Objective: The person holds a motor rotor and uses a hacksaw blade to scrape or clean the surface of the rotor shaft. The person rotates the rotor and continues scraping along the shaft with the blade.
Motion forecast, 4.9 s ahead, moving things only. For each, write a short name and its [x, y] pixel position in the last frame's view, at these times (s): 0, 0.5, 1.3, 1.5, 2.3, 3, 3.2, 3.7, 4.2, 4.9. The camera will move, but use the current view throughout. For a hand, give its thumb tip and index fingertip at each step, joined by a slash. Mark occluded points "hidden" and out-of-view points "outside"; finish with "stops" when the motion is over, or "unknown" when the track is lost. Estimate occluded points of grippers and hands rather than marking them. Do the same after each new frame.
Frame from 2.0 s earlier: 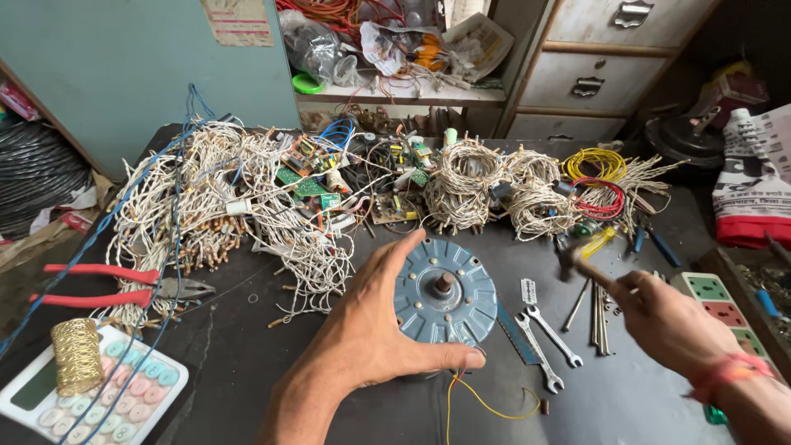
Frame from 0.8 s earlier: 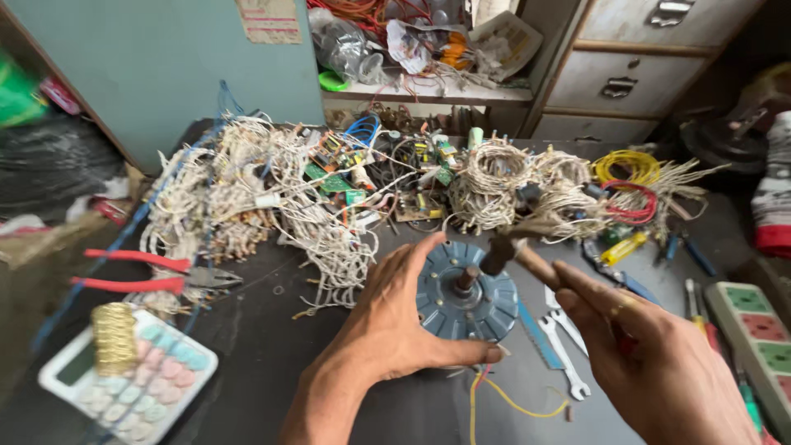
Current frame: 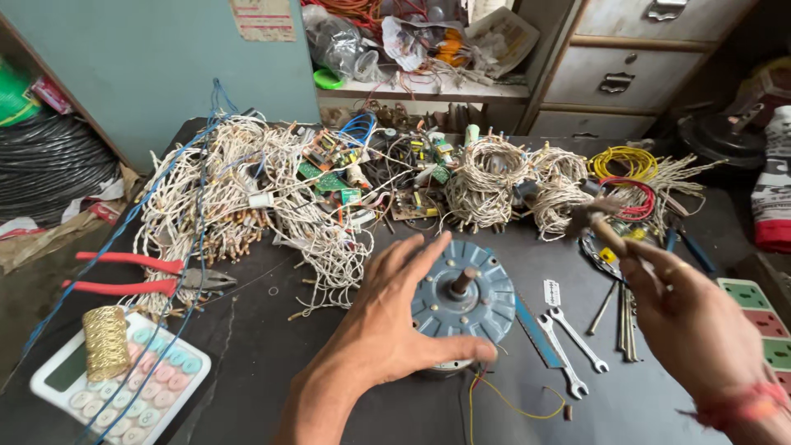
blue-grey round electric motor with shaft: [462, 300] [457, 320] [460, 318] [457, 318] [453, 318] [457, 318] [461, 319] [464, 317] [466, 318] [471, 318]
claw hammer with red-wrapped wooden handle: [643, 269] [642, 326] [679, 330] stops
blue hacksaw blade: [523, 318] [523, 318] [556, 292] [553, 291] [510, 293] [512, 298] [515, 314] [521, 299] [609, 262] [626, 246]
left hand: [486, 355]/[440, 234] [470, 300]/[461, 288] [456, 277]/[454, 275] [447, 275]/[444, 280] [448, 285]/[446, 285] [462, 282]/[460, 283] [464, 282]/[462, 284] [466, 280]/[462, 285] stops
right hand: [633, 278]/[640, 256] [610, 313]/[618, 290] [534, 303]/[545, 287] [519, 309]/[505, 296] [476, 313]/[460, 292] [475, 315]/[469, 288] [474, 322]/[474, 290] [478, 312]/[470, 292] [551, 269]/[553, 278] [510, 274]/[519, 266]

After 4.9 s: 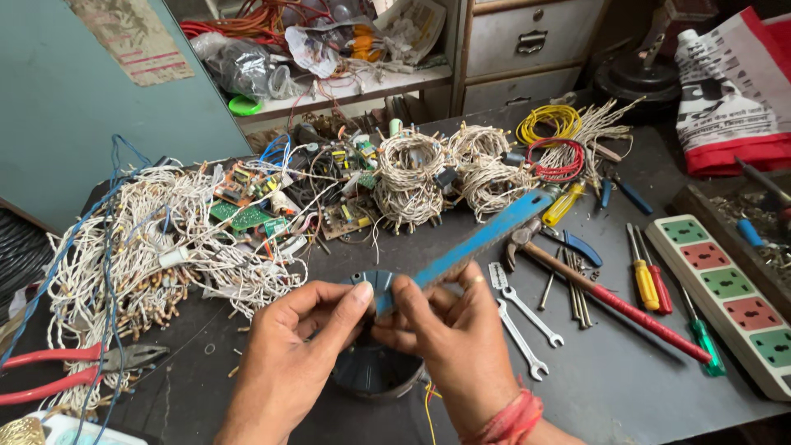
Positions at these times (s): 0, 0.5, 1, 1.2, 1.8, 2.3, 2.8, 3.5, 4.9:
blue hacksaw blade: [460, 255] [470, 266] [444, 232] [440, 223] [441, 229] [443, 239] [479, 273] [475, 278] [467, 244]
left hand: [361, 299]/[369, 307] [365, 300]/[370, 309] [363, 304]/[365, 312] [362, 303]/[361, 315] [376, 324]/[367, 319] [367, 321]/[371, 313] [363, 309]/[367, 309] [355, 300]/[359, 309] [363, 297]/[371, 308]
right hand: [404, 287]/[421, 272] [407, 285]/[425, 276] [400, 279]/[416, 272] [396, 279]/[412, 276] [392, 284]/[410, 280] [397, 283]/[417, 284] [407, 300]/[415, 283] [398, 294]/[402, 295] [409, 292]/[420, 278]

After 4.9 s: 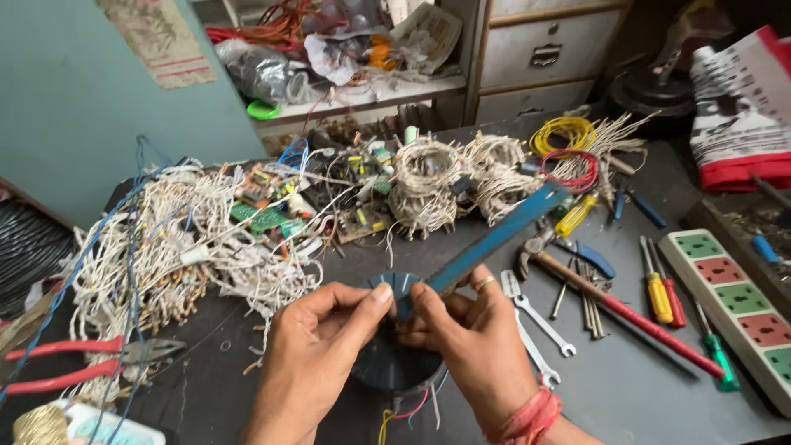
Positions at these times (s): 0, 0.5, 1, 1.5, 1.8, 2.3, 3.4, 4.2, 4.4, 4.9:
blue hacksaw blade: [480, 251] [484, 240] [496, 250] [498, 240] [492, 242] [508, 257] [472, 239] [478, 240] [481, 249] [500, 261]
left hand: [376, 299]/[383, 311] [378, 306]/[385, 312] [378, 296]/[389, 303] [379, 294]/[389, 302] [381, 293]/[392, 303] [386, 295]/[394, 306] [381, 304]/[382, 295] [372, 308]/[379, 311] stops

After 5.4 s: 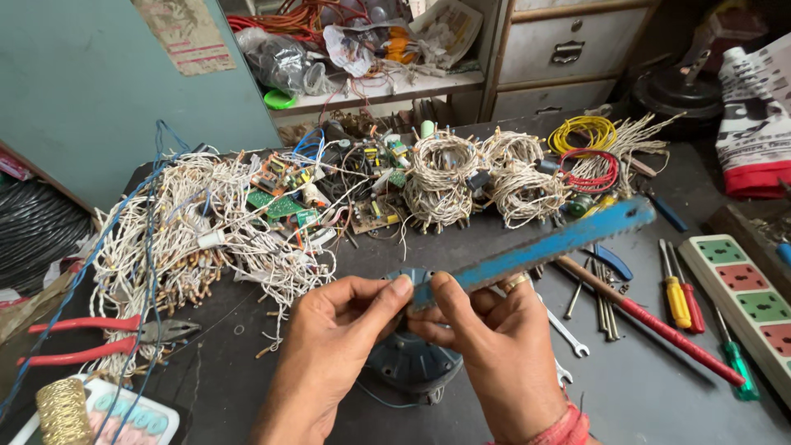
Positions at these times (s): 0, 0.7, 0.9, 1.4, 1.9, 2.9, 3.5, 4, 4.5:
blue hacksaw blade: [529, 255] [521, 265] [525, 280] [544, 335] [547, 350] [518, 283] [499, 235] [496, 233] [500, 239]
left hand: [398, 292]/[404, 301] [398, 294]/[403, 302] [394, 288]/[400, 297] [397, 285]/[402, 300] [398, 285]/[401, 300] [396, 290]/[402, 302] [394, 294]/[401, 298] [415, 305]/[412, 293] [405, 309]/[407, 290]
right hand: [443, 289]/[447, 277] [445, 289]/[444, 284] [441, 298]/[442, 297] [438, 303]/[453, 317] [436, 305]/[445, 324] [429, 297]/[430, 305] [436, 283]/[439, 279] stops

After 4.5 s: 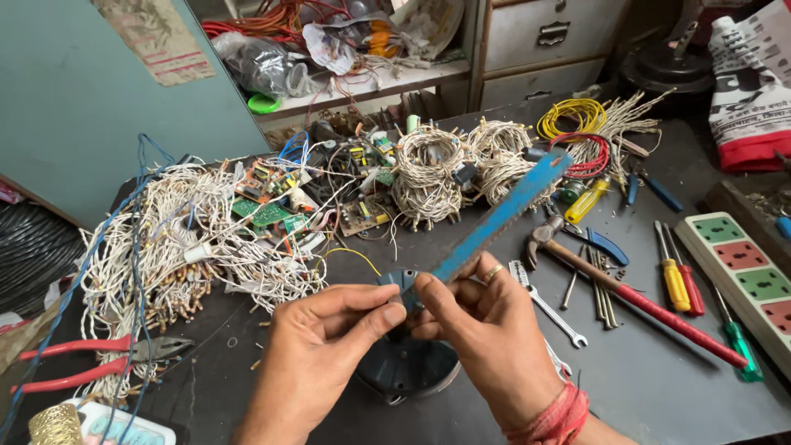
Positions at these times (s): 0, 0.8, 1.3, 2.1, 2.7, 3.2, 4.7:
blue-grey round electric motor with shaft: [407, 344] [411, 337] [407, 342] [399, 330] [397, 330] [397, 335] [405, 328]
blue hacksaw blade: [487, 231] [509, 240] [543, 303] [546, 298] [544, 325] [543, 324] [407, 294]
left hand: [393, 310]/[395, 290] [386, 322]/[392, 309] [387, 315]/[393, 305] [392, 295]/[399, 294] [391, 298]/[396, 296] [389, 296]/[397, 296] [377, 287]/[383, 288]
right hand: [429, 282]/[433, 279] [436, 291]/[439, 271] [436, 308]/[442, 315] [448, 298]/[460, 313] [440, 312]/[450, 326] [439, 314]/[453, 331] [396, 332]/[418, 287]

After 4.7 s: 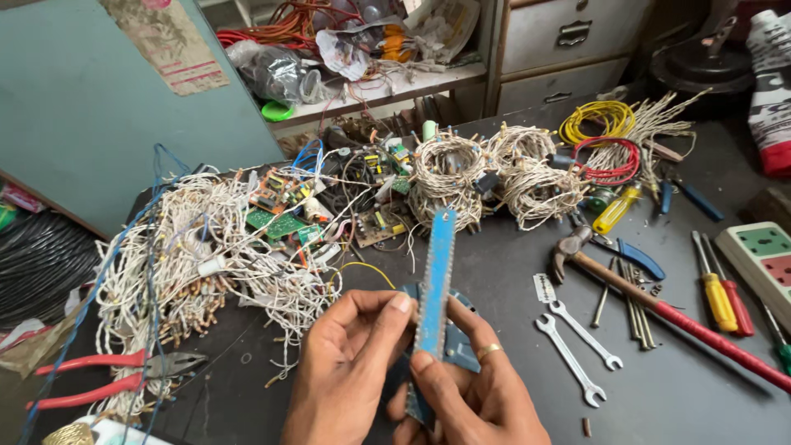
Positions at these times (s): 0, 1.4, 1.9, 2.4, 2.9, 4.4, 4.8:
blue hacksaw blade: [433, 315] [439, 316] [438, 301] [435, 318] [432, 316] [538, 281] [542, 298]
left hand: [402, 309]/[407, 309] [410, 302]/[416, 310] [417, 306]/[423, 318] [414, 323]/[412, 322] [402, 325]/[410, 320] [400, 317]/[409, 323] [402, 324]/[411, 324]
right hand: [423, 358]/[444, 307] [451, 370]/[456, 317] [444, 353]/[449, 302] [439, 360]/[437, 318] [449, 370]/[455, 323] [462, 303]/[461, 297] [465, 308]/[466, 304]

